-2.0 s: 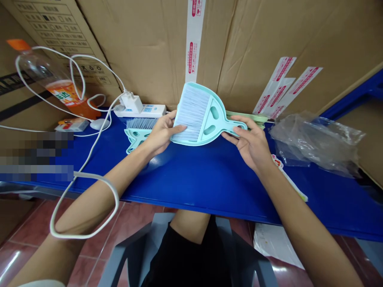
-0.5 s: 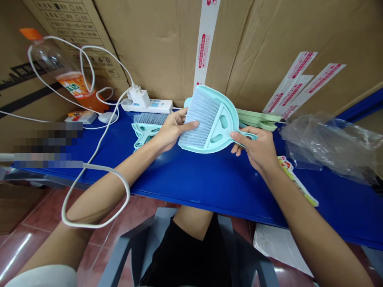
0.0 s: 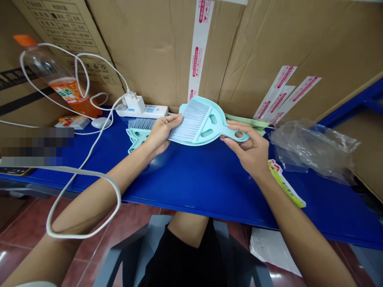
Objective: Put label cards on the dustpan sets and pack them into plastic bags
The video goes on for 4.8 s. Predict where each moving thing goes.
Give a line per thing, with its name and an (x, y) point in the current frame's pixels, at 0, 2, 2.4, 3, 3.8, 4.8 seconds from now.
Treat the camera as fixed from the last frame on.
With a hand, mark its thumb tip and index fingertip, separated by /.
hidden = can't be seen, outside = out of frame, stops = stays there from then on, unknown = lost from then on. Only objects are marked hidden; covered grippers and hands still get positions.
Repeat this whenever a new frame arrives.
light blue dustpan and brush set: (200, 123) (245, 114) stops
light blue dustpan: (183, 108) (183, 108) (183, 108) (191, 116) (188, 157) (187, 159)
light blue hand brush: (138, 131) (138, 131) (138, 131) (157, 130) (156, 131) (151, 135)
left hand: (186, 116)/(188, 118) (191, 136)/(198, 137) (185, 134)/(189, 134) (155, 128)/(154, 127) (159, 125)/(157, 119) (160, 128)/(155, 126)

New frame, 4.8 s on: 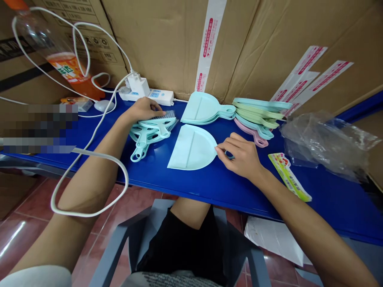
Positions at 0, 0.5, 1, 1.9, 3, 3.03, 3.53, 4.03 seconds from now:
light blue dustpan: (194, 148) (193, 153) (193, 153) (193, 153) (210, 115) (210, 114) (207, 119) (209, 112)
light blue hand brush: (157, 122) (157, 123) (163, 114) (196, 148) (214, 120) (214, 120) (210, 118) (212, 112)
left hand: (166, 115)/(161, 113) (161, 112)/(157, 114) (154, 99)/(155, 100) (171, 121)/(163, 113) (200, 117)/(200, 112) (200, 116)/(200, 112) (202, 114)/(202, 114) (200, 106)/(202, 111)
right hand: (217, 147)/(218, 153) (163, 131)/(170, 123) (189, 123)/(190, 118) (218, 144)/(221, 145) (242, 122)/(232, 120) (241, 122)/(232, 120) (230, 128)/(228, 130) (229, 125)/(231, 125)

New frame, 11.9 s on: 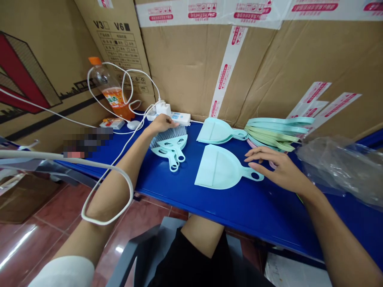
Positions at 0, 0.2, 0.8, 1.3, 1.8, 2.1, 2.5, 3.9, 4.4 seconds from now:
light blue dustpan: (220, 168) (220, 168) (220, 168) (220, 168) (220, 168) (220, 168) (220, 168) (229, 146) (230, 144)
light blue hand brush: (172, 137) (173, 135) (191, 120) (228, 139) (251, 131) (230, 157) (223, 167) (226, 147) (226, 144)
left hand: (182, 126)/(172, 127) (182, 122)/(172, 123) (183, 99)/(175, 108) (224, 135)/(214, 125) (218, 132)/(212, 132) (215, 136)/(212, 134) (212, 155)/(213, 147) (221, 144)/(219, 133) (222, 141)/(218, 133)
right hand: (248, 163)/(244, 163) (252, 155)/(250, 160) (245, 152)/(243, 142) (252, 151)/(246, 139) (276, 144)/(276, 138) (255, 156)/(251, 155) (245, 165)/(245, 169) (251, 153)/(247, 149) (251, 155)/(248, 147)

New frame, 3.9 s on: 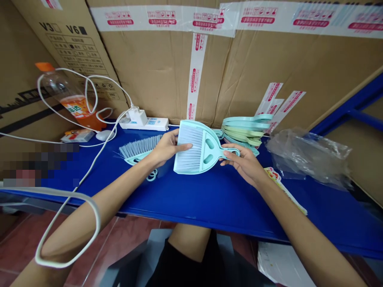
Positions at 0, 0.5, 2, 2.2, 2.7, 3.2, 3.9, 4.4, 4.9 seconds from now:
light blue dustpan: (198, 147) (198, 146) (201, 147) (198, 146) (200, 142) (246, 80) (241, 112) (242, 114) (247, 114)
light blue hand brush: (199, 148) (199, 145) (201, 147) (199, 146) (202, 143) (246, 73) hidden hidden hidden
left hand: (195, 146)/(193, 135) (195, 143)/(192, 135) (196, 142)/(193, 136) (195, 141)/(191, 135) (190, 135)/(188, 134) (182, 129)/(181, 129) (187, 136)/(184, 136) (188, 140)/(186, 139) (183, 133)/(182, 132)
right hand: (223, 152)/(221, 148) (222, 153)/(221, 146) (218, 152)/(222, 151) (219, 152)/(219, 149) (221, 150)/(224, 147) (275, 92)/(279, 92) (251, 105)/(263, 107) (254, 106)/(266, 105) (262, 91)/(272, 85)

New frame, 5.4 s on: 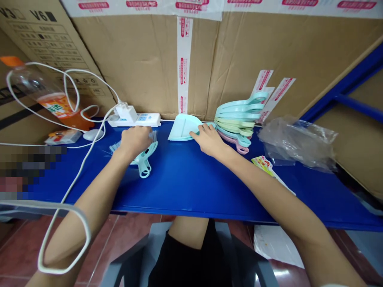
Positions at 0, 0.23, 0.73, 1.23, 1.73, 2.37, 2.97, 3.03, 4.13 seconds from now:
light blue dustpan: (184, 127) (182, 129) (192, 163) (192, 167) (192, 174) stops
light blue hand brush: (141, 152) (140, 150) (142, 152) (141, 153) (141, 153) (187, 130) (186, 147) (191, 143) (192, 165)
left hand: (151, 137)/(150, 132) (155, 138)/(144, 134) (153, 134)/(141, 131) (151, 144)/(149, 133) (154, 136)/(149, 134) (174, 128)/(175, 121) (182, 150)/(183, 146) (182, 149)/(183, 145) (180, 148)/(184, 148)
right hand: (200, 138)/(191, 133) (198, 134)/(194, 137) (218, 177)/(213, 180) (223, 170)/(208, 164) (158, 160)/(158, 152) (207, 135)/(208, 127) (207, 139)/(206, 135) (209, 137)/(208, 133) (208, 154)/(210, 153)

